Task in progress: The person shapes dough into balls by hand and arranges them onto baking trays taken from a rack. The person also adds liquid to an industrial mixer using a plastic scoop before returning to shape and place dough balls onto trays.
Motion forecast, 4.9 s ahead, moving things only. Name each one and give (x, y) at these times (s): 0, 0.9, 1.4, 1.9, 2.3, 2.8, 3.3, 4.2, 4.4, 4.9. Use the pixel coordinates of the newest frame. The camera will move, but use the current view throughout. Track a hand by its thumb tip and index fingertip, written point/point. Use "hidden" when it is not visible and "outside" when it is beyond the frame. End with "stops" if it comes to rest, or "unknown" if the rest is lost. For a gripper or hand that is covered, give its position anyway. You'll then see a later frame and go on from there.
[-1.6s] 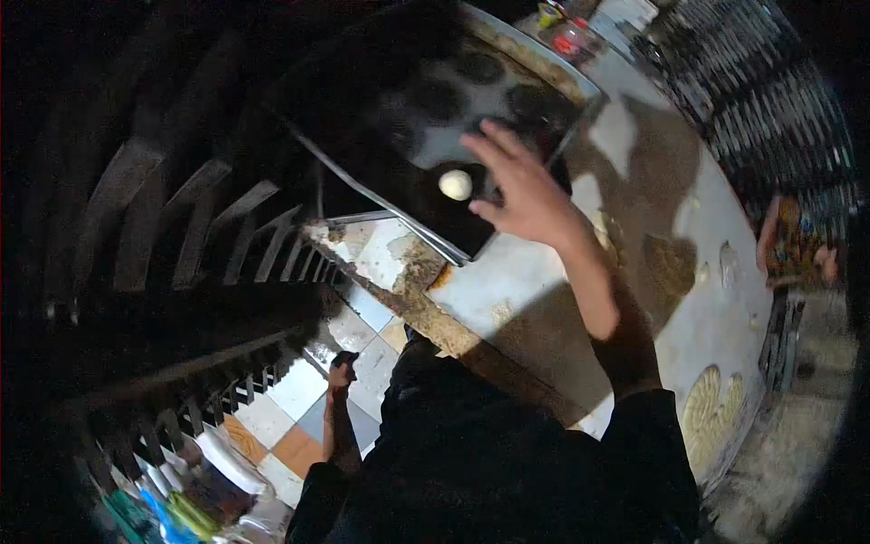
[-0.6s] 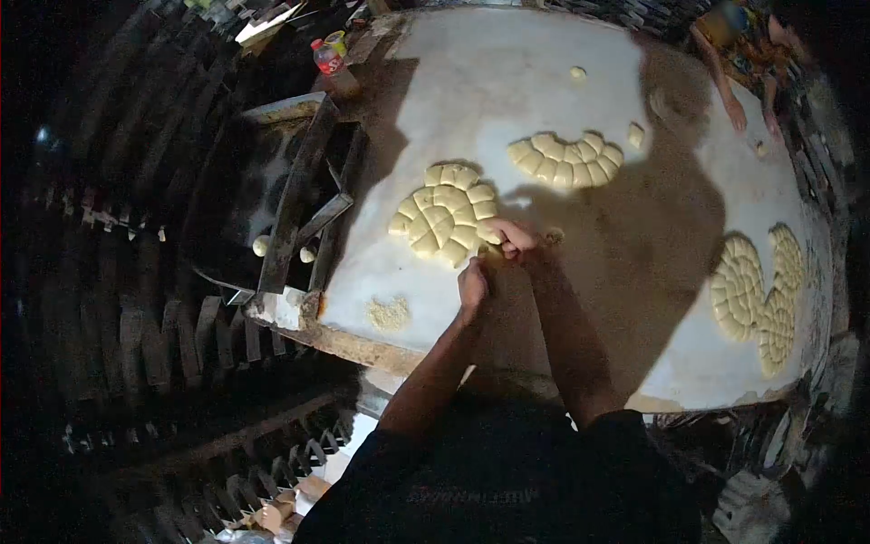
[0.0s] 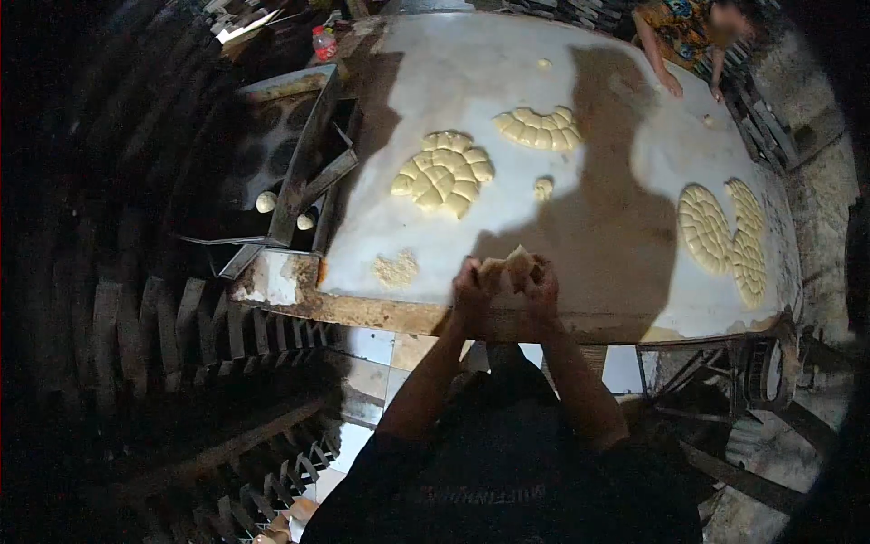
pale dough ball: (519, 267) hidden hidden hidden hidden (488, 264) hidden hidden hidden (521, 255)
pale dough ball: (489, 271) hidden hidden hidden hidden (466, 257) hidden hidden hidden hidden
left hand: (493, 267)/(486, 262) (519, 276)/(521, 268) (510, 236)/(509, 234) (521, 221)/(521, 216) (501, 278)/(509, 258) (480, 248)/(479, 219) (532, 245)/(530, 241) (502, 236)/(504, 228) (529, 253)/(529, 243) (483, 243)/(476, 217)
right hand: (530, 261)/(529, 254) (583, 272)/(586, 260) (588, 234)/(593, 224) (586, 213)/(590, 208) (568, 249)/(566, 247) (482, 251)/(478, 247) (551, 171)/(551, 172) (577, 235)/(580, 222) (568, 252)/(571, 242) (509, 261)/(515, 241)

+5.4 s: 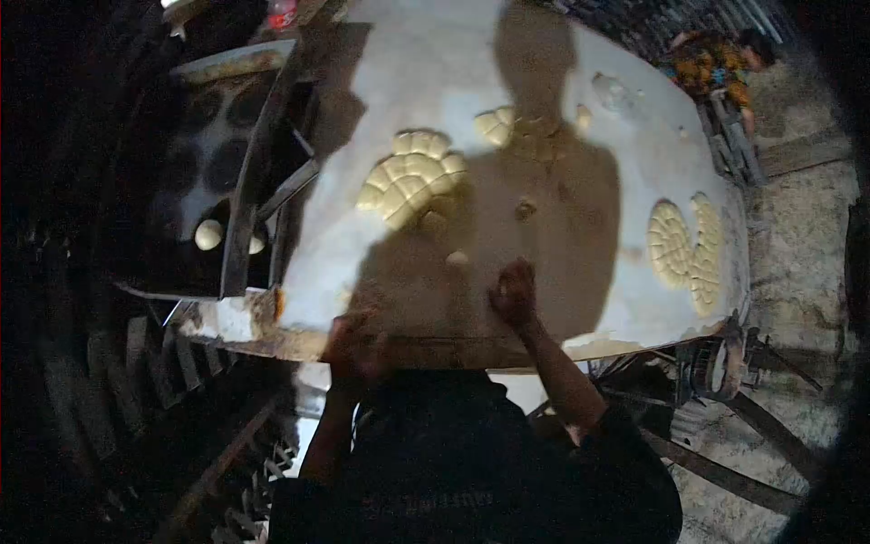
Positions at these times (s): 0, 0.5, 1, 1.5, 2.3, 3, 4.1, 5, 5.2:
pale dough ball: (519, 295) (525, 294) (531, 293) (473, 289) (373, 281) (218, 162) stops
pale dough ball: (457, 260) (457, 260) (457, 260) (457, 260) (457, 260) (457, 260) hidden (519, 295) (504, 284)
left hand: (383, 331)/(368, 309) (401, 335)/(390, 323) (469, 340)/(464, 330) (521, 295)/(513, 276) (314, 406)/(310, 408) (339, 413)/(338, 411) (356, 390)/(356, 388) (410, 362)/(404, 368) (491, 317)/(469, 300)
right hand: (490, 275)/(496, 268) (490, 258)/(495, 251) (526, 306)/(523, 286) (544, 306)/(548, 275) (376, 287)/(359, 266) (222, 170)/(202, 155) (482, 281)/(485, 274) (521, 304)/(518, 288) (527, 308)/(533, 272)

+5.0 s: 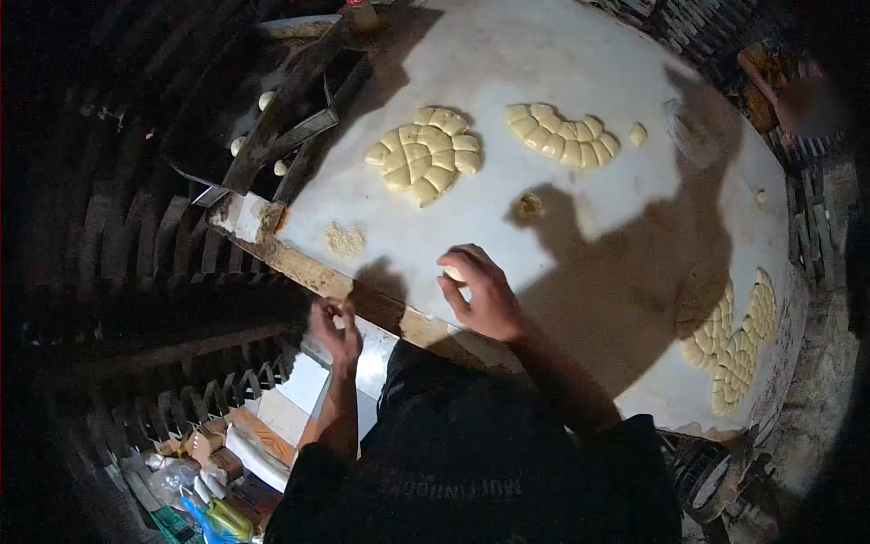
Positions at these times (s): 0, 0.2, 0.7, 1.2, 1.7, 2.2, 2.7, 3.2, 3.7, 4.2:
pale dough ball: (454, 272) (459, 264) (412, 272) (342, 223) (237, 168) (207, 142) stops
pale dough piece: hidden hidden hidden hidden hidden hidden (461, 175) (441, 179) (450, 266) (585, 270)
pale dough piece: hidden hidden hidden hidden hidden hidden (436, 192) (423, 197) (430, 264) (432, 255)
left hand: (346, 300)/(340, 304) (431, 290)/(412, 263) (420, 271)/(421, 258) (273, 298)/(270, 298) (306, 340)/(306, 341) (303, 351)/(309, 349) (311, 286)/(322, 285) (412, 184)/(423, 195) (418, 266)/(426, 274) (434, 255)/(437, 247)
right hand: (447, 280)/(449, 262) (478, 301)/(492, 262) (418, 287)/(421, 253) (348, 228)/(335, 210) (227, 186)/(234, 157) (207, 145)/(202, 133) (472, 165)/(480, 169) (440, 164)/(450, 177) (462, 271)/(456, 267) (580, 278)/(587, 269)

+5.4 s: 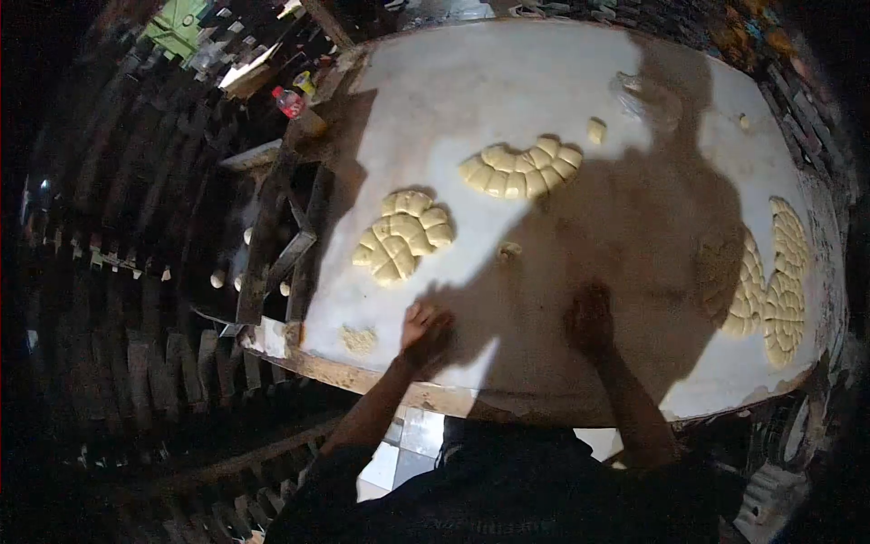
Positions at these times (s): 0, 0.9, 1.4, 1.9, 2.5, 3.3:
left hand: (462, 325)/(464, 316) (512, 350)/(511, 331) (538, 295)/(525, 271) (461, 325)/(459, 309) (471, 307)/(466, 299) (363, 514)/(339, 510)
right hand: (571, 311)/(579, 292) (517, 331)/(522, 329) (602, 338)/(610, 338) (563, 337)/(572, 321) (539, 313)/(549, 297) (336, 510)/(324, 496)

